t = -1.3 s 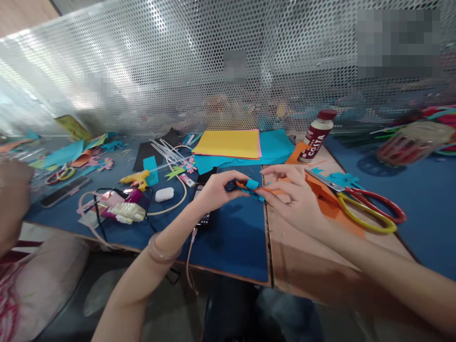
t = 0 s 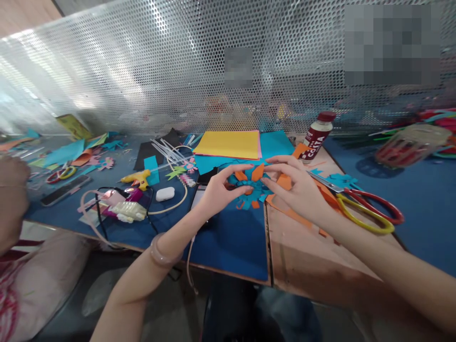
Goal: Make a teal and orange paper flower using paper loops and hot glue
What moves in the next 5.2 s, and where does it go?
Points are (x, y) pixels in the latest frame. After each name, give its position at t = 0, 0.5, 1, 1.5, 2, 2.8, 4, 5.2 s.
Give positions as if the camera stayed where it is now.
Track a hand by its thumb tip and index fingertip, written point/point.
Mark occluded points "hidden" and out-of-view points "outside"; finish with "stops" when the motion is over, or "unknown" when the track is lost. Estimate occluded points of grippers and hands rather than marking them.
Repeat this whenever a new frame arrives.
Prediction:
teal and orange paper flower: (249, 188) (249, 191) (251, 184) (255, 183) (256, 183) (263, 196) (252, 191) (251, 195)
orange paper petal: (258, 173) (257, 179) hidden hidden hidden hidden (261, 180) (260, 185)
left hand: (252, 188)/(251, 167) (253, 191)/(254, 171) (250, 188)/(259, 171) (249, 193)/(264, 180) (251, 193)/(264, 177) (244, 211)/(257, 203) (253, 193)/(253, 168) (255, 195)/(249, 166)
right hand: (263, 179)/(261, 173) (260, 178)/(262, 178) (262, 181)/(261, 183) (267, 184)/(263, 186) (266, 184)/(265, 185) (274, 205)/(273, 210) (266, 178)/(264, 180) (264, 182)/(264, 186)

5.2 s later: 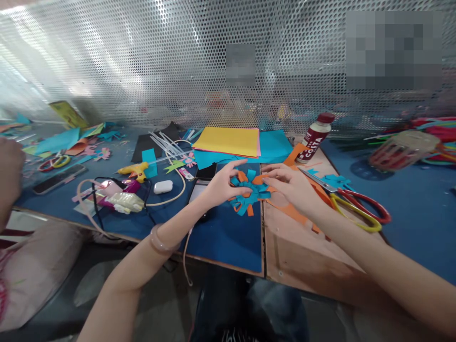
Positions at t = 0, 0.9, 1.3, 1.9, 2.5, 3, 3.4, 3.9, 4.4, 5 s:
teal and orange paper flower: (249, 190) (249, 190) (246, 194) (238, 203) stops
orange paper petal: (259, 181) (259, 181) (225, 187) (168, 198) (111, 208) (100, 200) (147, 195) (169, 198) (175, 197) (178, 198)
yellow hot glue gun: (135, 171) (135, 171) (135, 171) (135, 171) (128, 173) (129, 137) (241, 168) (255, 193) (260, 194) (266, 196)
left hand: (253, 191)/(248, 162) (252, 190)/(246, 159) (249, 194)/(246, 169) (214, 186)/(213, 178) (106, 205)/(108, 203) (94, 202)/(88, 198) (143, 191)/(140, 193) (168, 192)/(160, 197) (170, 194)/(165, 199) (169, 192)/(165, 200)
right hand: (262, 178)/(262, 182) (260, 179)/(258, 182) (258, 182)/(259, 185) (206, 177)/(217, 186) (102, 162)/(113, 162) (125, 148)/(124, 154) (208, 193)/(215, 191) (224, 211)/(231, 210) unknown

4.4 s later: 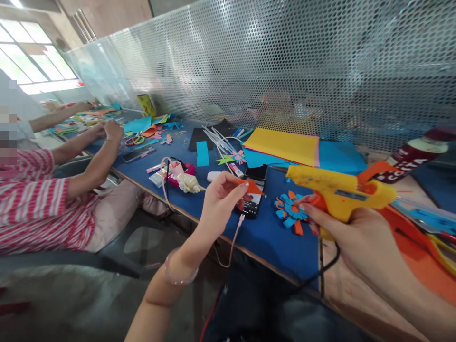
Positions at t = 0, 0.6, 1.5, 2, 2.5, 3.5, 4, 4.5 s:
teal and orange paper flower: (293, 210) (293, 210) (293, 210) (293, 210) (293, 210) (293, 210) (301, 214) (344, 223)
orange paper petal: (252, 188) (255, 189) (249, 189) (154, 179) (190, 191) outside (393, 235) (383, 231)
yellow hot glue gun: (336, 208) (345, 211) (327, 210) (228, 156) (194, 160) stops
left hand: (249, 184)/(241, 188) (249, 182)/(242, 189) (242, 183)/(236, 189) (151, 179)/(145, 183) (185, 184)/(192, 180) (294, 202)/(297, 197) (302, 222)/(299, 188) (323, 223)/(340, 219)

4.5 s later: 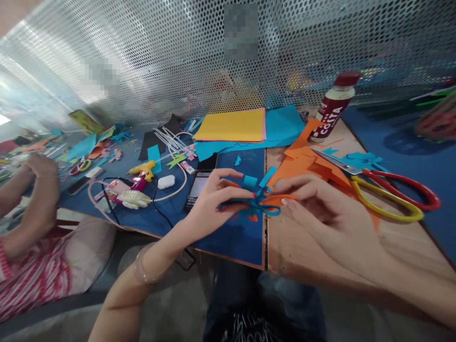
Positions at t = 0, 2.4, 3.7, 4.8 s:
teal and orange paper flower: (254, 200) (254, 222) (249, 213) (250, 210)
orange paper petal: (276, 200) hidden (261, 197) (265, 194)
left hand: (245, 204)/(252, 197) (240, 230)/(255, 215) (252, 212)/(248, 170) (252, 210)/(247, 170)

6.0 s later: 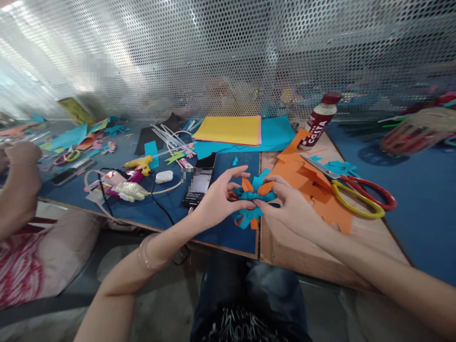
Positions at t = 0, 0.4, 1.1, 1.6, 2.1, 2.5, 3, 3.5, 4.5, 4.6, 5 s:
teal and orange paper flower: (252, 202) (252, 203) (253, 202) (254, 204) (255, 204) (256, 195) (253, 190) (255, 187) (252, 186) (252, 186) (248, 183)
orange paper petal: (265, 189) (267, 190) (272, 190) (274, 190) (276, 190) (275, 187) (273, 183) (277, 184) (274, 182) (274, 182) (270, 176)
left hand: (255, 207)/(249, 169) (256, 206)/(249, 169) (255, 202)/(251, 177) (253, 191)/(248, 194) (252, 187)/(249, 179) (249, 191)/(246, 177) (247, 183)/(242, 170) (251, 193)/(243, 171) (246, 193)/(234, 173) (246, 193)/(234, 173) (242, 192)/(229, 173)
right hand: (254, 198)/(259, 201) (255, 195)/(258, 200) (255, 194)/(258, 195) (258, 191)/(260, 196) (256, 190)/(258, 190) (261, 183)/(262, 189) (258, 192)/(261, 188) (257, 194)/(261, 187) (261, 187)/(266, 182) (262, 187)/(267, 182) (263, 186)/(269, 179)

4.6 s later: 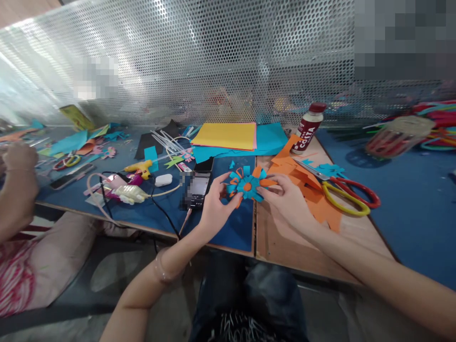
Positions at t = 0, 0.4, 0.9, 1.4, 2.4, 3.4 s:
teal and orange paper flower: (247, 186) (244, 184) (245, 185) (242, 183) (247, 190) (247, 197)
left hand: (242, 193)/(231, 175) (238, 192)/(226, 174) (239, 192)/(227, 176) (237, 191)/(226, 176) (241, 196)/(231, 179) (248, 186)/(241, 172)
right hand: (256, 187)/(261, 183) (258, 187)/(263, 180) (263, 186)/(264, 187) (265, 185)/(265, 173) (254, 188)/(255, 179) (254, 188)/(255, 188)

